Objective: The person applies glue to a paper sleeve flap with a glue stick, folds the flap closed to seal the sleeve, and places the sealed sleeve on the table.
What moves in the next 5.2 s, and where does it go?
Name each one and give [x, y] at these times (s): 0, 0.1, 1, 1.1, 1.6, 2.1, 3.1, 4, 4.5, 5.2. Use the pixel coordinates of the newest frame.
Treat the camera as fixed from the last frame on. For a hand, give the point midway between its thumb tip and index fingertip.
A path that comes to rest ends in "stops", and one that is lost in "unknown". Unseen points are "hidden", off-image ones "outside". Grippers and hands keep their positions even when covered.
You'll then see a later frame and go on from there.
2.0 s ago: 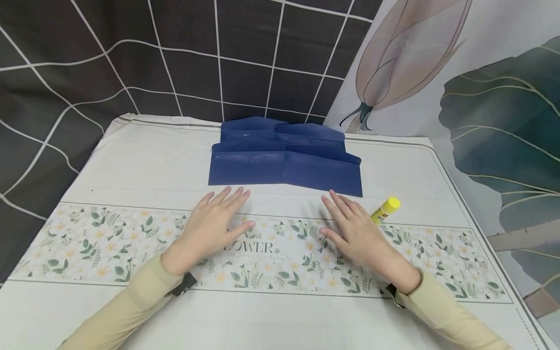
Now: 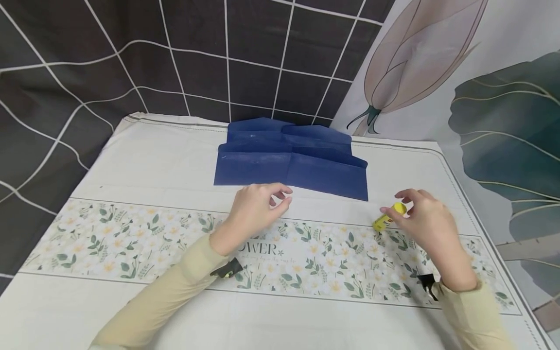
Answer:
yellow glue stick: [385, 220] [385, 220] [357, 206] [351, 204] [318, 216] [306, 221] [301, 226] [302, 230] [303, 231] [300, 238]
yellow glue stick cap: [398, 210] [399, 210] [375, 199] [369, 198] [338, 209] [327, 213] [328, 221] [330, 226] [331, 228] [327, 239]
left hand: [294, 196] [296, 197] [307, 204] [310, 204] [320, 215] [317, 222] [316, 228] [315, 233] [314, 234] [311, 239]
right hand: [397, 206] [397, 209] [372, 197] [365, 197] [335, 209] [324, 215] [327, 222] [330, 229] [332, 230] [325, 243]

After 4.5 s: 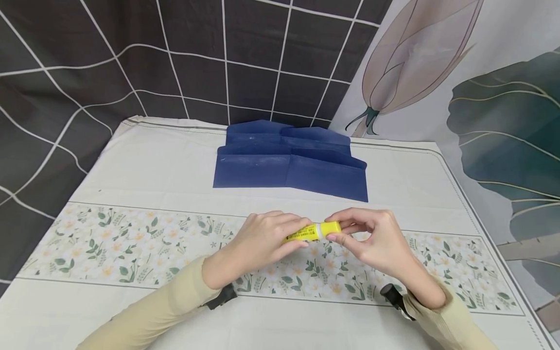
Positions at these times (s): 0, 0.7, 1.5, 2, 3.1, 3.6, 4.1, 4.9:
yellow glue stick: [303, 232] [300, 239] [303, 246] [301, 246] [308, 248] [267, 210] [269, 214] [284, 225]
yellow glue stick cap: [331, 228] [327, 240] [332, 246] [330, 246] [337, 250] [399, 202] [383, 209] [368, 210]
left hand: [314, 235] [311, 240] [312, 248] [311, 248] [313, 251] [277, 211] [279, 214] [293, 231]
right hand: [332, 231] [324, 244] [329, 251] [328, 251] [332, 254] [405, 219] [382, 216] [367, 215]

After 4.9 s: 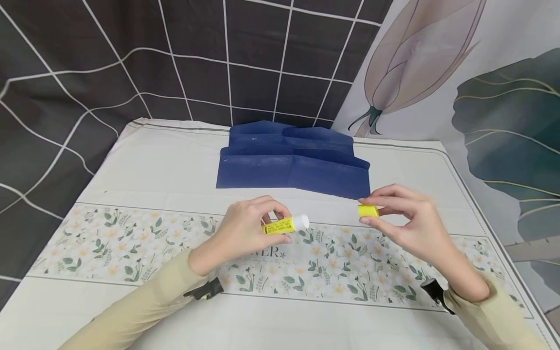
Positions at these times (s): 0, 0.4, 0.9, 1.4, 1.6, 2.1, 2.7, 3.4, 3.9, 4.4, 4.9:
yellow glue stick: [285, 226] [288, 230] [292, 230] [294, 228] [293, 227] [298, 216] [314, 198] [315, 191] [314, 198] [312, 194] [315, 202]
yellow glue stick cap: [368, 211] [369, 216] [389, 227] [401, 236] stops
left hand: [293, 231] [297, 233] [303, 235] [305, 231] [305, 229] [309, 214] [316, 197] [317, 190] [317, 198] [311, 194] [316, 200]
right hand: [368, 215] [370, 219] [390, 232] [400, 244] [400, 244] [376, 221] [333, 211] [337, 205] [332, 213] stops

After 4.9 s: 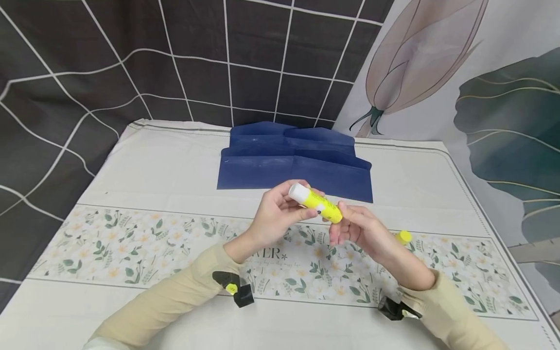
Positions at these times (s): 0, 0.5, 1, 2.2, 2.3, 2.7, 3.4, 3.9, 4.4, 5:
yellow glue stick: [317, 203] [316, 198] [319, 206] [323, 204] [325, 204] [338, 199] [340, 213] [340, 218] stops
left hand: [318, 201] [316, 198] [320, 205] [323, 204] [324, 205] [328, 199] [307, 161] [304, 149] stops
right hand: [336, 214] [332, 215] [343, 223] [344, 211] [345, 211] [356, 206] [363, 218] [362, 222] stops

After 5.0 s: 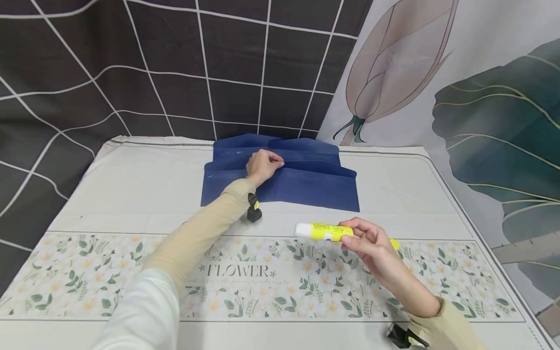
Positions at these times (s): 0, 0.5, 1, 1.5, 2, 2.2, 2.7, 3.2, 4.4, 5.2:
yellow glue stick: [326, 232] [326, 233] [328, 233] [330, 232] [330, 234] [328, 236] [331, 240] [332, 241] [329, 231] [346, 231]
navy blue paper sleeve: [318, 186] [316, 184] [313, 183] [304, 191] [292, 224] [290, 237] [293, 252] stops
left hand: [287, 161] [286, 159] [281, 154] [266, 161] [255, 188] [255, 199] [252, 219] [250, 221] unknown
right hand: [346, 234] [346, 234] [348, 235] [351, 234] [351, 237] [349, 238] [352, 242] [353, 242] [350, 231] [357, 226]

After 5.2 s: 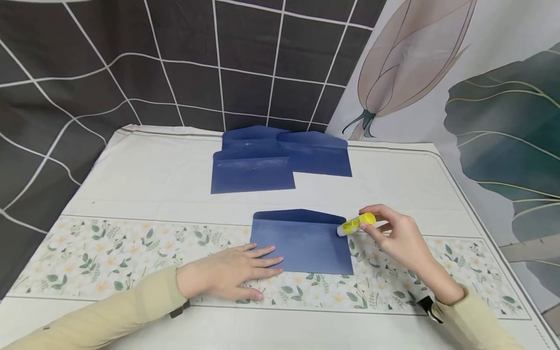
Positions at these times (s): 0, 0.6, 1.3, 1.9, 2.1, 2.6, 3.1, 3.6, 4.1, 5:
yellow glue stick: [354, 225] [349, 222] [346, 220] [338, 218] [332, 219] [317, 218] [299, 217] [287, 213] [270, 216] [259, 214]
right hand: [366, 220] [353, 218] [348, 218] [340, 217] [334, 217] [317, 217] [299, 216] [285, 213] [269, 216] [258, 213]

